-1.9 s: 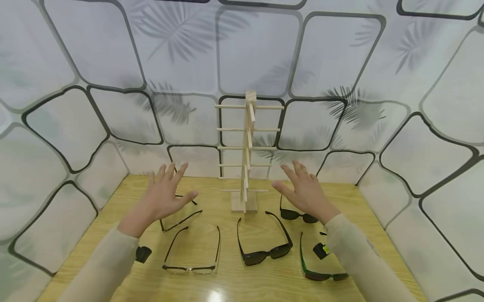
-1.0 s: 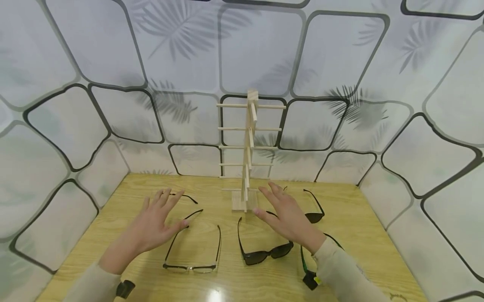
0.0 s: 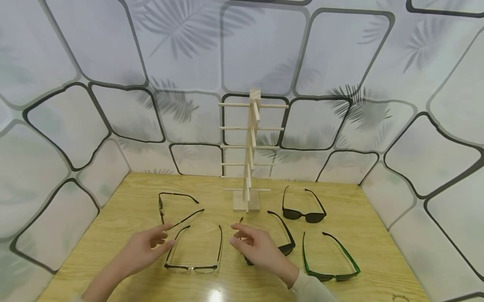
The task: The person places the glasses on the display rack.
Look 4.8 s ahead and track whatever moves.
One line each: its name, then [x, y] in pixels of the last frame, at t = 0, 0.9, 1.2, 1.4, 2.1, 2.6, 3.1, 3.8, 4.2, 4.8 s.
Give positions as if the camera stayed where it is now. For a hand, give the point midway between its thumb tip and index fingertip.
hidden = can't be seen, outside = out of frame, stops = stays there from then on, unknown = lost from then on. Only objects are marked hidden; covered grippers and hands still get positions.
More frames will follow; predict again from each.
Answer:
clear-lens half-rim eyeglasses: [191, 268] [191, 268] [192, 267] [192, 267] [191, 267] [193, 266] [202, 256] [217, 241] [226, 234] [239, 220]
left hand: [176, 233] [175, 255] [176, 256] [176, 258] [175, 260] [176, 257] [182, 246] [195, 231] [205, 226] [219, 213]
right hand: [230, 231] [218, 257] [216, 261] [215, 264] [213, 263] [216, 261] [225, 248] [240, 233] [249, 225] [263, 212]

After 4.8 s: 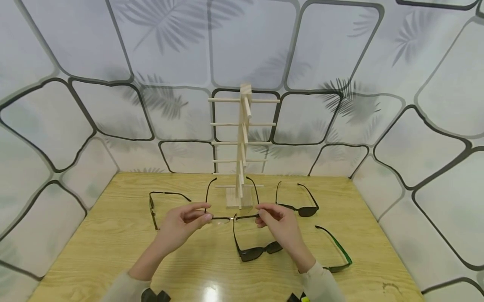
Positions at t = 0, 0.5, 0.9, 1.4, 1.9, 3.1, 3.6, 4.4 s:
clear-lens half-rim eyeglasses: [232, 218] [237, 209] [239, 205] [240, 201] [240, 198] [242, 196] stops
left hand: [211, 211] [217, 203] [218, 199] [220, 194] [220, 192] [222, 189] stops
right hand: [256, 209] [260, 200] [261, 196] [262, 193] [261, 191] stops

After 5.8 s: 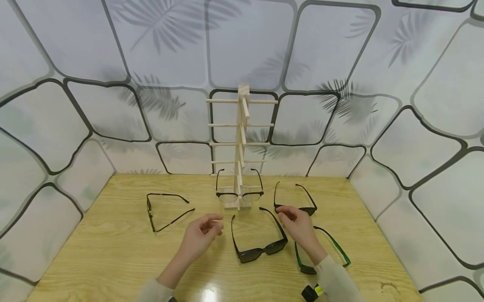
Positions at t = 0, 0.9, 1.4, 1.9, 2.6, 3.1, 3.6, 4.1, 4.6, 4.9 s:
thick-framed black sunglasses: [263, 250] [263, 250] [264, 250] [263, 250] [262, 250] [260, 252] [260, 250] [257, 242] [252, 226] [249, 216]
left hand: [224, 221] [234, 236] [237, 240] [237, 239] [234, 237] [231, 235] [228, 232] [224, 223] [220, 209] [216, 200]
right hand: [277, 212] [277, 219] [275, 222] [275, 222] [276, 219] [277, 218] [280, 215] [279, 209] [276, 201] [274, 196]

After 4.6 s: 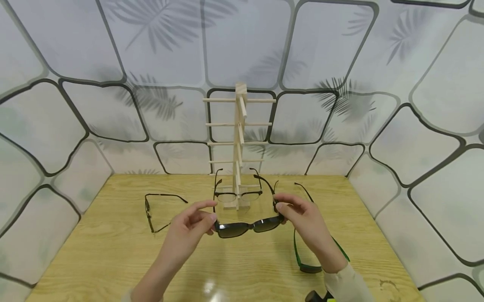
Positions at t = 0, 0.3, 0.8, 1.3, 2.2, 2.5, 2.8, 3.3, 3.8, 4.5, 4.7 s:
thick-framed black sunglasses: [250, 226] [248, 216] [244, 204] [241, 198] [241, 189] [240, 187] [240, 185] [238, 184] stops
left hand: [218, 209] [215, 201] [213, 189] [212, 183] [214, 179] [213, 177] [212, 175] [212, 174] stops
right hand: [275, 201] [272, 195] [269, 189] [266, 185] [265, 179] [263, 177] [262, 175] [261, 174] [261, 173] stops

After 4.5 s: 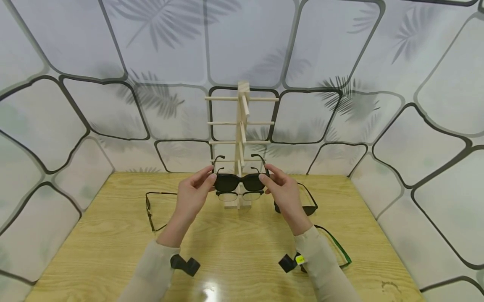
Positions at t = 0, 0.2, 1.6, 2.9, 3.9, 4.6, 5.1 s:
left hand: [214, 171] [214, 170] [214, 169] [249, 220] [296, 254] [303, 263] [304, 264]
right hand: [262, 170] [262, 170] [262, 168] [309, 197] [342, 227] [340, 240] [338, 243]

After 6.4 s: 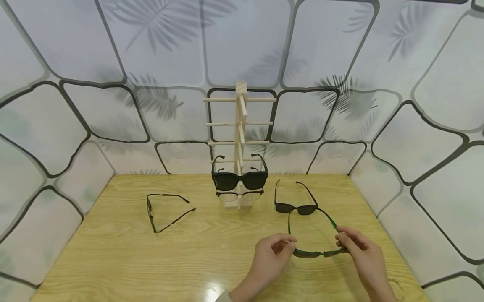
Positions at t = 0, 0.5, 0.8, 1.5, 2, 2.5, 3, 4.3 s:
green-framed sunglasses: [321, 253] [312, 243] [309, 237] [293, 219] [275, 206] [265, 195] [245, 183] [242, 171]
left hand: [297, 242] [286, 228] [282, 223] [266, 206] [251, 195] [236, 186] [223, 173] [218, 164]
right hand: [336, 228] [330, 218] [326, 213] [314, 196] [302, 184] [288, 174] [273, 168] [266, 160]

